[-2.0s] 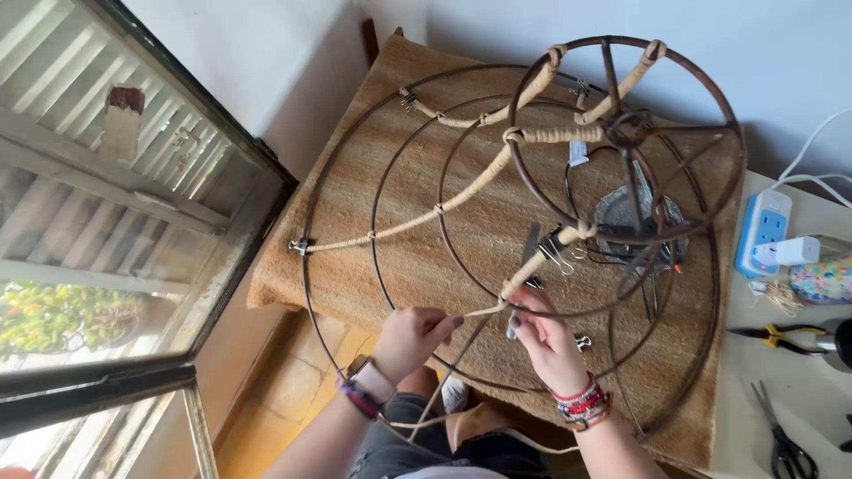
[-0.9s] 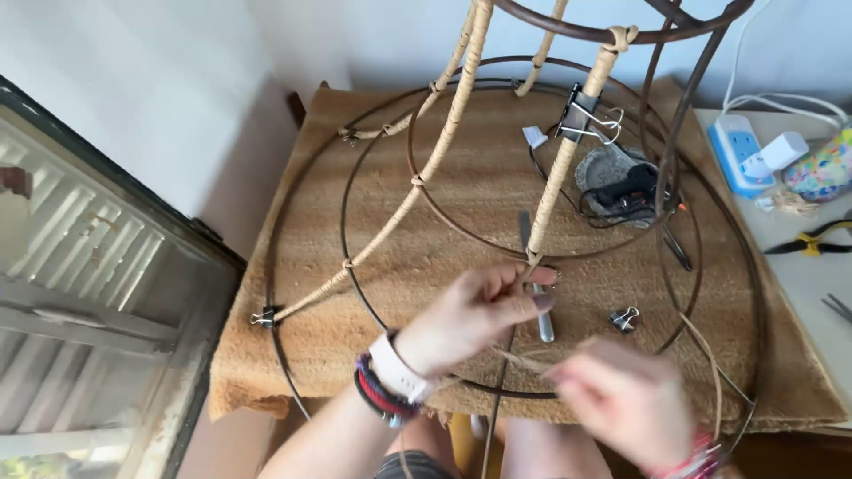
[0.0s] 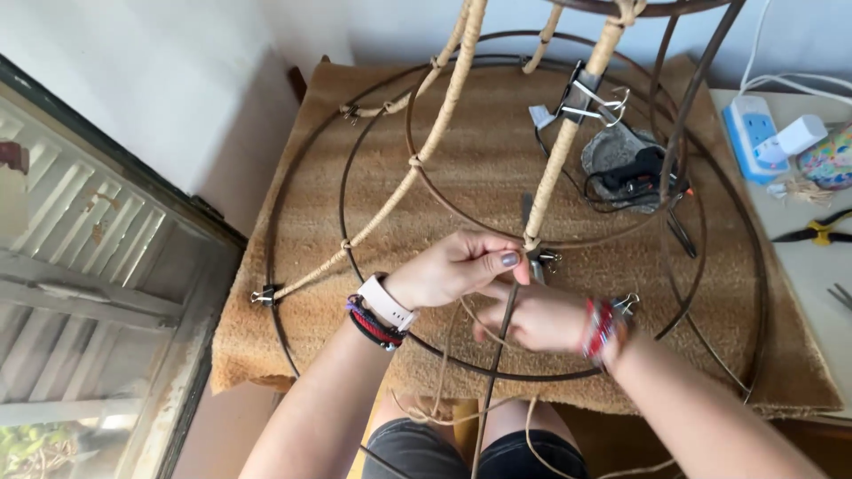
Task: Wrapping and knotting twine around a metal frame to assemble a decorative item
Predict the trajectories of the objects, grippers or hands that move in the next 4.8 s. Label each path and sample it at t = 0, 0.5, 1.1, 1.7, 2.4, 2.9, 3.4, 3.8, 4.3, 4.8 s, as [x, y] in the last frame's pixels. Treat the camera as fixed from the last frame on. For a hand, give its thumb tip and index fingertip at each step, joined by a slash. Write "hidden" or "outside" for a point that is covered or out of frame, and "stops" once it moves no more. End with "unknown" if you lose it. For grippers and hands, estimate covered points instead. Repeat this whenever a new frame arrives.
tan twine strand: [477, 322] [531, 309] [494, 366] [548, 264] [581, 281] [526, 316] [510, 321] [542, 281] [576, 345] [581, 317]
left hand: [514, 262]/[529, 280] [520, 261]/[519, 270] [518, 244]/[512, 249] [496, 264]/[499, 271] [507, 248]/[526, 245] [544, 272]/[563, 277] [536, 268]/[552, 274] [519, 294]/[547, 266] [485, 315]/[546, 255] [472, 294]/[511, 272]
right hand: [502, 327]/[486, 336] [584, 235]/[592, 190] [490, 339]/[479, 342] [576, 272]/[582, 237] [604, 308]/[581, 303] [562, 325]/[569, 327] [551, 274]/[549, 244] [545, 281]/[552, 279] [595, 302]/[608, 275] [585, 364]/[570, 352]

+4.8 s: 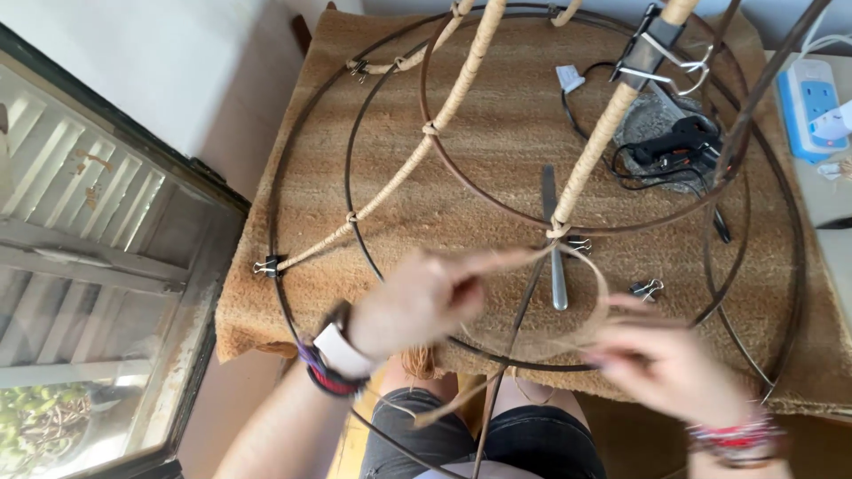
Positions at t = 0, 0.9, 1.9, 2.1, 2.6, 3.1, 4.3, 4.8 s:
tan twine strand: [599, 313] [500, 291] [512, 349] [572, 312] [532, 275] [579, 286] [545, 330] [553, 342]
left hand: [481, 285]/[525, 263] [486, 292]/[493, 316] [447, 283]/[464, 281] [449, 287]/[471, 295] [488, 306]/[488, 300] [566, 322]/[577, 304] [529, 262]/[567, 265] [520, 285]/[550, 264]
right hand: [597, 359]/[582, 346] [502, 337]/[523, 341] [670, 371]/[643, 379] [664, 299]/[696, 331] [580, 300]/[602, 264] [552, 274]/[536, 248] [554, 383]/[536, 364] [647, 348]/[690, 366]

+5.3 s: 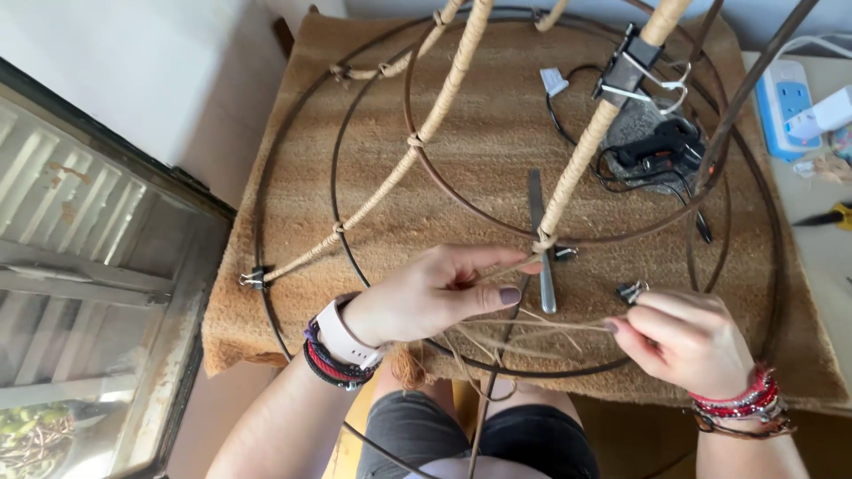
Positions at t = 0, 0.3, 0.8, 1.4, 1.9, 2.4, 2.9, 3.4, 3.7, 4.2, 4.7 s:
tan twine strand: [532, 323] [561, 327] [493, 330] [538, 324] [506, 333] [545, 337] [527, 336] [506, 292] [558, 308] [567, 327] [576, 317]
left hand: [512, 304]/[538, 267] [513, 304]/[540, 278] [505, 311]/[511, 298] [506, 292]/[513, 296] [502, 298]/[514, 322] [484, 281]/[499, 305] [486, 281]/[488, 297] [551, 245]/[540, 262] [500, 254]/[522, 274] [539, 286]/[530, 300] [526, 275]/[529, 294]
right hand: [620, 321]/[647, 337] [669, 306]/[676, 327] [502, 376]/[514, 359] [574, 429]/[545, 372] [527, 346]/[525, 338] [638, 389]/[646, 386] [644, 379]/[613, 383] [558, 250]/[540, 234] [610, 364]/[588, 355] [748, 359]/[734, 382] [669, 347]/[682, 357]

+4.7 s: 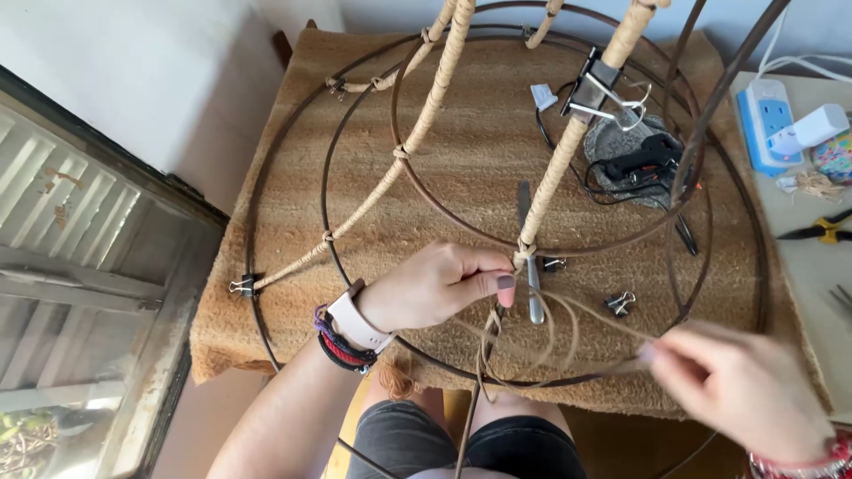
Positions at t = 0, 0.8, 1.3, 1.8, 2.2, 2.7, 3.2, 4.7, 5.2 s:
tan twine strand: [559, 326] [548, 287] [549, 329] [471, 327] [502, 325] [511, 354] [527, 333] [502, 360] [480, 327]
left hand: [508, 284]/[511, 304] [499, 250]/[510, 249] [516, 301]/[514, 316] [479, 253]/[484, 269] [502, 243]/[512, 241] [505, 303]/[528, 285] [468, 305]/[498, 310] [457, 312]/[484, 354] [469, 257]/[471, 261]
right hand: [651, 357]/[664, 367] [586, 329]/[565, 327] [711, 359]/[711, 375] [570, 302]/[560, 256] [573, 307]/[562, 306] [512, 474]/[496, 450] [567, 430]/[590, 416] [528, 441]/[488, 393] [558, 327]/[521, 308]

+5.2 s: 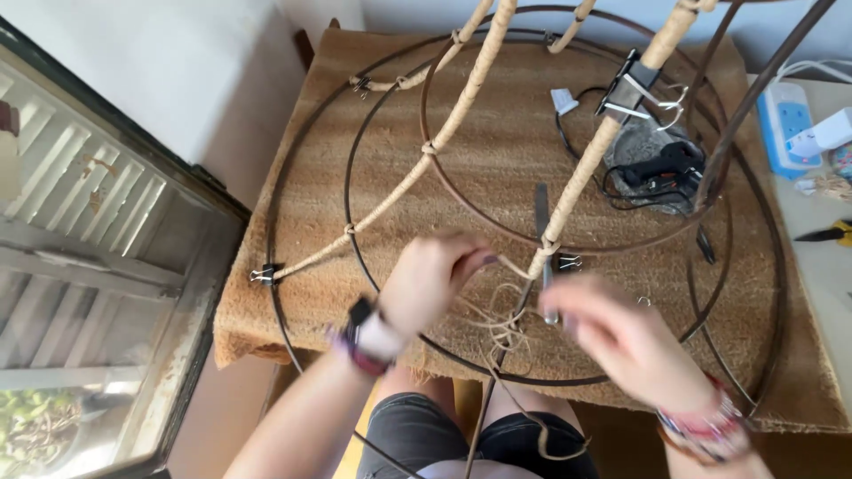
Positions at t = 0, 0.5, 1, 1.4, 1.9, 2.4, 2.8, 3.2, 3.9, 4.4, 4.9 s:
tan twine strand: [503, 326] [523, 331] [514, 327] [518, 333] [509, 329] [512, 337] [508, 333] [506, 326] [508, 326] [502, 324] [511, 334]
small black binder clip: [568, 262] [568, 262] [568, 262] [568, 262] [568, 262] [575, 267] [577, 249] [551, 280] [533, 278] stops
left hand: [495, 257]/[496, 260] [496, 260]/[507, 267] [485, 273]/[490, 262] [545, 282]/[546, 286] [505, 294]/[513, 297] [518, 272]/[518, 283] [498, 264]/[505, 291] [502, 259]/[510, 287] [490, 387]/[461, 404] [411, 319]/[414, 310] [440, 344]/[458, 327]
right hand: [581, 330]/[544, 309] [599, 398]/[588, 393] [560, 403]/[527, 365] [577, 300]/[563, 308] [519, 408]/[516, 355] [596, 274]/[591, 275] [595, 260]/[590, 253] [569, 294]/[569, 284] [613, 321]/[600, 304] [568, 393]/[557, 356] [588, 399]/[583, 380]

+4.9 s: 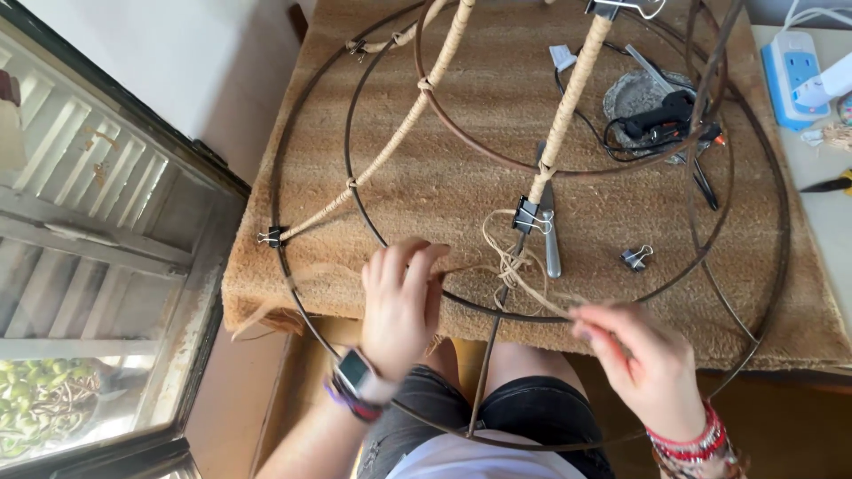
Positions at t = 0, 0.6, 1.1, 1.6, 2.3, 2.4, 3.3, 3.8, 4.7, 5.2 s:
tan twine strand: [509, 273] [534, 324] [510, 274] [507, 262] [530, 342] [558, 343] [514, 320] [470, 336] [512, 271] [548, 301]
left hand: [440, 286]/[457, 269] [462, 348]/[487, 291] [534, 413]/[554, 377] [505, 370]/[512, 344] [450, 315]/[447, 324] [438, 307]/[437, 309] [396, 312]/[394, 306] [386, 313]/[383, 305] [475, 304]/[485, 300] [504, 306]/[494, 304]
right hand: [587, 332]/[581, 313] [586, 388]/[600, 384] [552, 399]/[567, 396] [526, 385]/[527, 366] [640, 359]/[642, 359] [687, 344]/[688, 348] [634, 364]/[639, 362] [588, 366]/[591, 356] [530, 291]/[532, 285] [643, 281]/[653, 307]

